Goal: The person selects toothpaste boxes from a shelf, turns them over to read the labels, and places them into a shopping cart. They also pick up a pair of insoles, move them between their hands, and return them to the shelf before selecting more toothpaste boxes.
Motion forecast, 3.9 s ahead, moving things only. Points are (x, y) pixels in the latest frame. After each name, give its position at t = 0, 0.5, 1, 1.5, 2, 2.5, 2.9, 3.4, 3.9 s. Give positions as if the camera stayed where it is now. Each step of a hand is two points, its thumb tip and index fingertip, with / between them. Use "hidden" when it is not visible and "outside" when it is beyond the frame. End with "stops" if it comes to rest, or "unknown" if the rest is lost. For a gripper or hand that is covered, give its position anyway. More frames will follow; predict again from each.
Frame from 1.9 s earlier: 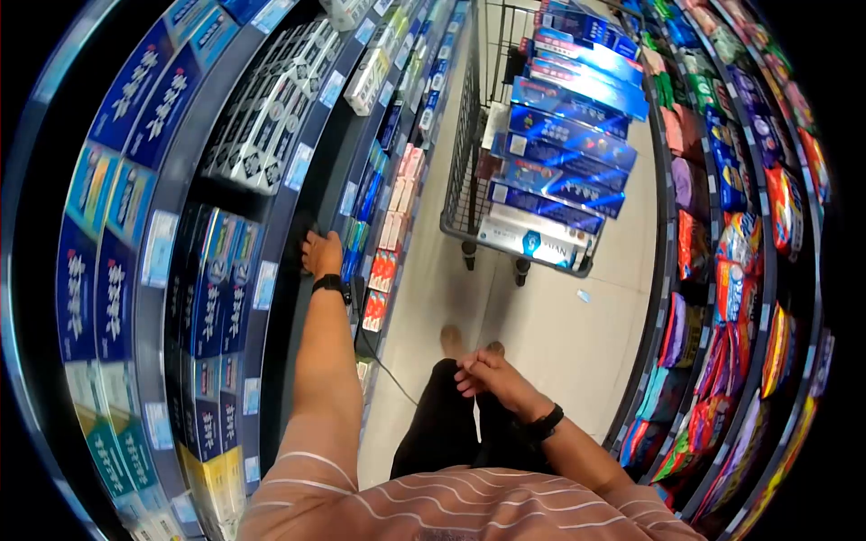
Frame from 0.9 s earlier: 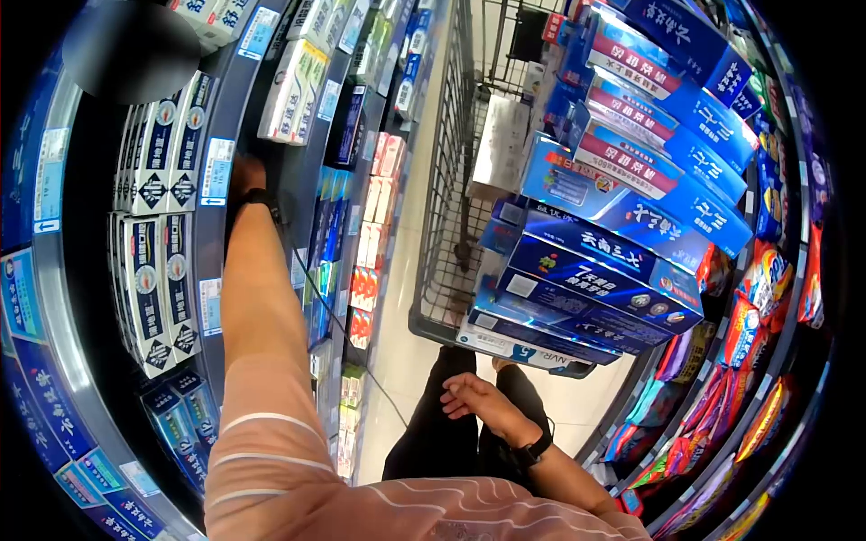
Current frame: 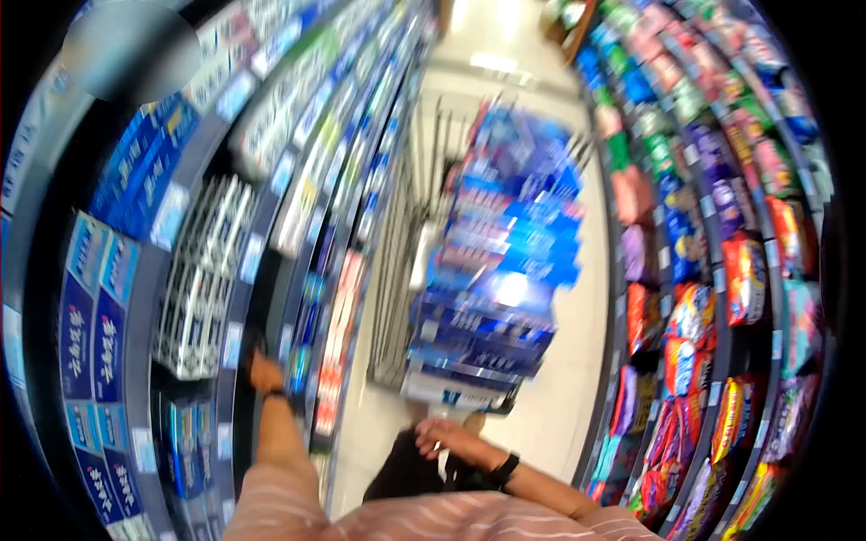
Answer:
blue and gray cloth: (254, 346) (267, 378) (507, 488) (661, 362) (666, 283) (677, 182) (668, 195) (662, 213) (645, 178)
shopping cart loaded with boxes: (474, 264) (474, 264) (492, 239) (471, 229) stops
left hand: (266, 359)/(259, 347) (272, 391)/(266, 382) (496, 523)/(478, 482) (653, 369)/(649, 361) (664, 293)/(656, 294) (667, 209)/(646, 191) (670, 199)/(661, 192) (671, 204)/(664, 204) (643, 201)/(631, 197)
right hand: (424, 432)/(419, 434) (438, 443)/(433, 444) (593, 449)/(560, 420) (685, 350)/(678, 337) (689, 257)/(678, 254) (692, 162)/(681, 163) (687, 174)/(675, 171) (680, 198)/(657, 190) (661, 144)/(656, 147)

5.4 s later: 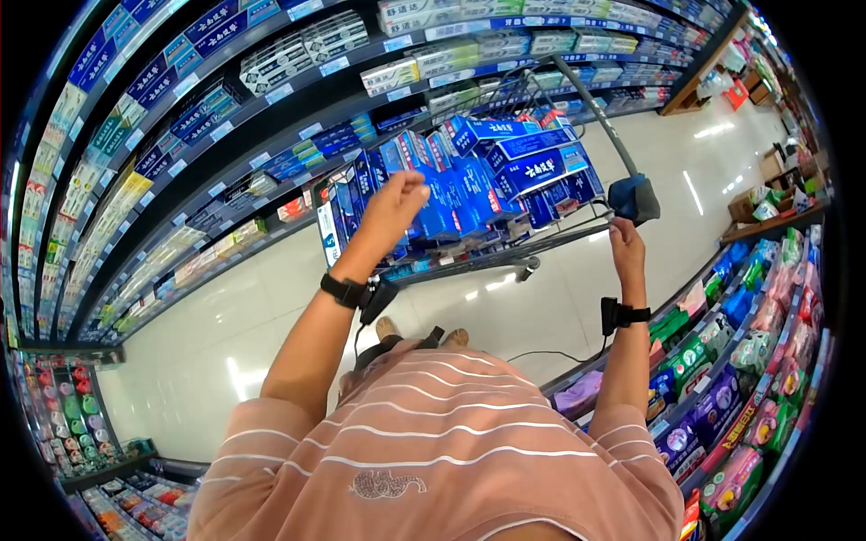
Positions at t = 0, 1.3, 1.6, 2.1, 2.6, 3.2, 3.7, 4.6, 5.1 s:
blue toothpaste box: (492, 133) (434, 119) (378, 161) (312, 193) (310, 201) (297, 206) (293, 212) stops
left hand: (427, 192)/(423, 181) (365, 123)/(375, 122) (291, 172)/(313, 166) (234, 200)/(255, 191) (236, 197)/(259, 196) (220, 202)/(251, 202) (216, 217)/(243, 206) (221, 227)/(231, 204) (227, 225)/(238, 203)
right hand: (613, 227)/(612, 220) (549, 248)/(543, 241) (462, 168)/(462, 154) (361, 176)/(363, 168) (350, 185)/(367, 184) (337, 189)/(346, 197) (333, 200)/(347, 192) (325, 205)/(326, 195) (338, 206)/(343, 191)

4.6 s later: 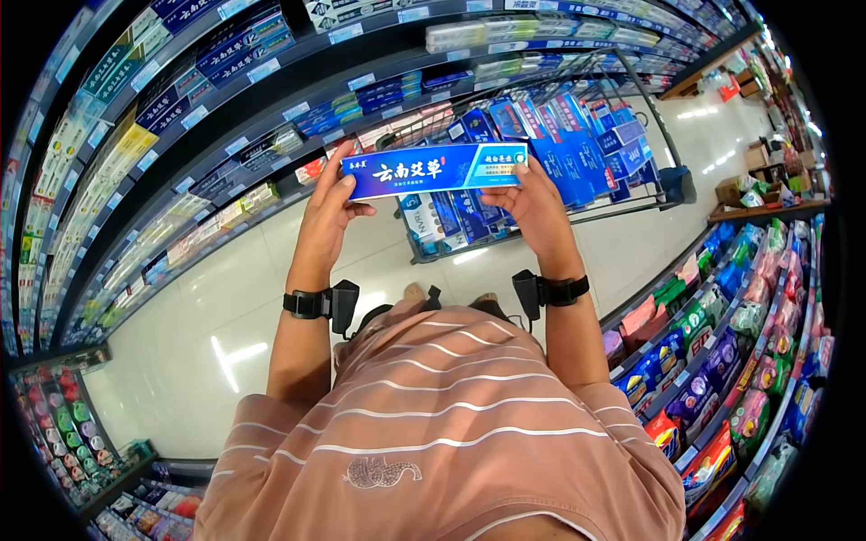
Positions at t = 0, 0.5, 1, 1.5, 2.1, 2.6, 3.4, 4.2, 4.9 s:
blue toothpaste box: (433, 170) (438, 172) (461, 171) (420, 164) (405, 137) (375, 108) (368, 96) (369, 96) (364, 71)
left hand: (348, 177)/(351, 147) (357, 175)/(358, 147) (376, 166)/(389, 159) (321, 179)/(346, 170) (326, 151)/(334, 145) (318, 110)/(324, 110) (320, 96)/(325, 108) (322, 89)/(328, 102) (331, 84)/(329, 82)
right hand: (521, 164)/(503, 153) (529, 168)/(512, 151) (549, 172)/(528, 163) (505, 135)/(481, 144) (484, 117)/(465, 122) (438, 87)/(432, 91) (422, 77)/(412, 84) (424, 80)/(413, 89) (410, 73)/(411, 81)

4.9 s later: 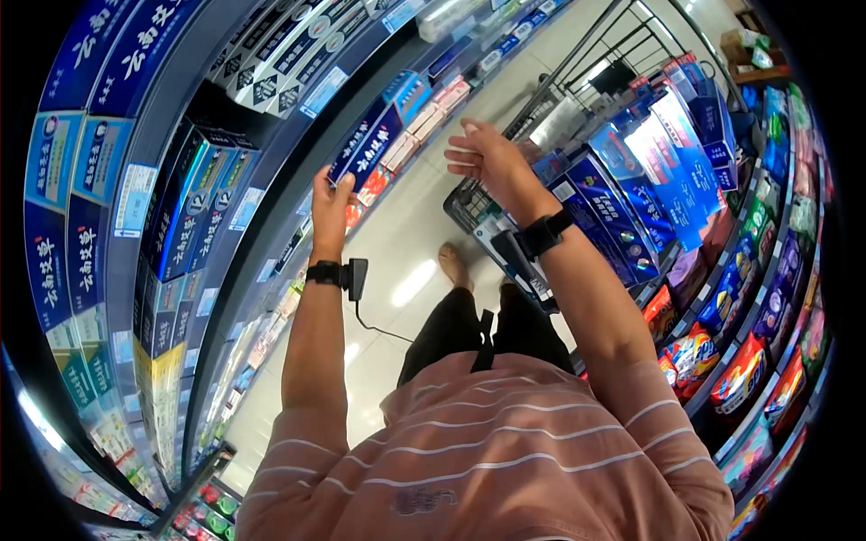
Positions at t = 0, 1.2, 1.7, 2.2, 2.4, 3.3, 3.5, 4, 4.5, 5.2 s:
shopping cart loaded with boxes: (622, 169) (622, 169) (622, 169) (622, 169) (622, 169) (639, 155) (625, 153) (631, 146) (644, 170) (636, 183)
blue toothpaste box: (380, 128) (364, 93) stops
blue toothpaste box: (717, 142) (717, 142) (719, 145) (716, 143) (732, 159) (660, 225) (635, 246) (591, 249) (552, 212) (504, 259)
left hand: (351, 175)/(340, 165) (348, 149)/(324, 135) (471, 233)/(453, 208) (547, 261)/(525, 230) (644, 249)/(622, 207) (725, 288)/(708, 265) (700, 306)/(682, 280) (654, 312)/(638, 281) (614, 265)/(601, 243) (544, 297)/(537, 277)
right hand: (471, 127)/(462, 124) (621, 174)/(598, 157) (751, 165)/(741, 165) (748, 161)/(738, 162) (763, 197)/(748, 183) (710, 205)/(714, 195) (698, 206)/(700, 194) (687, 216)/(696, 203) (685, 243)/(698, 239) (654, 273)/(666, 274)

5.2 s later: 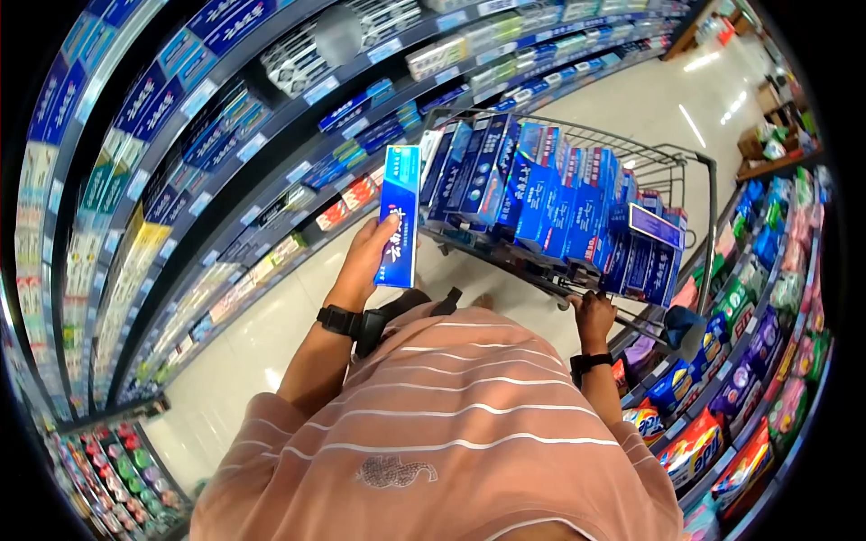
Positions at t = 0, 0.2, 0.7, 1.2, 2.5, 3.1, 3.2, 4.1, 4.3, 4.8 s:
shopping cart loaded with boxes: (562, 210) (560, 214) (557, 212) (554, 208) (547, 182) (548, 173) (545, 170) (551, 163) stops
blue toothpaste box: (398, 216) (381, 229) (353, 239) (355, 203) (351, 169) (346, 167) (350, 167) (385, 135) (375, 132) (359, 131)
left hand: (394, 216)/(405, 216) (380, 228)/(392, 230) (355, 237)/(369, 242) (354, 208)/(365, 210) (346, 176)/(355, 180) (343, 176)/(352, 180) (345, 177)/(354, 179) (340, 167)/(350, 171) (327, 168)/(335, 168) (307, 163)/(314, 163)
right hand: (571, 296)/(587, 303) (565, 297)/(580, 304) (551, 293)/(567, 301) (541, 281)/(557, 293) (524, 250)/(541, 267) (529, 249)/(543, 262) (521, 261)/(542, 260) (424, 102)/(413, 111) (416, 101)/(405, 110) (403, 110)/(394, 119)

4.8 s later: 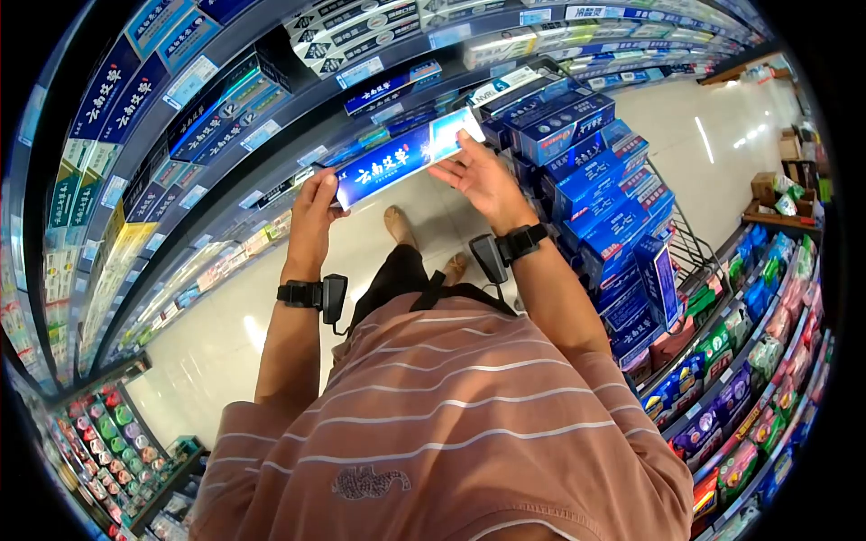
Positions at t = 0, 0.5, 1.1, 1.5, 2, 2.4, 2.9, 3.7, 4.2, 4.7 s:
blue toothpaste box: (407, 158) (398, 160) (395, 172) (394, 179) (390, 179) (392, 181) (388, 189) (379, 202) (386, 184) (391, 183)
left hand: (331, 179)/(337, 173) (329, 180)/(331, 165) (315, 169)/(339, 190) (312, 175)/(334, 209) (304, 170)/(327, 205) (303, 170)/(325, 204) (293, 177)/(319, 209) (286, 186)/(308, 216) (291, 194)/(318, 200) (304, 202)/(314, 178)
right hand: (463, 133)/(447, 137) (467, 129)/(450, 131) (466, 125)/(444, 150) (464, 126)/(447, 167) (468, 127)/(449, 174) (477, 132)/(451, 174) (476, 135)/(452, 181) (470, 148)/(443, 186) (475, 157)/(461, 151) (483, 139)/(461, 133)

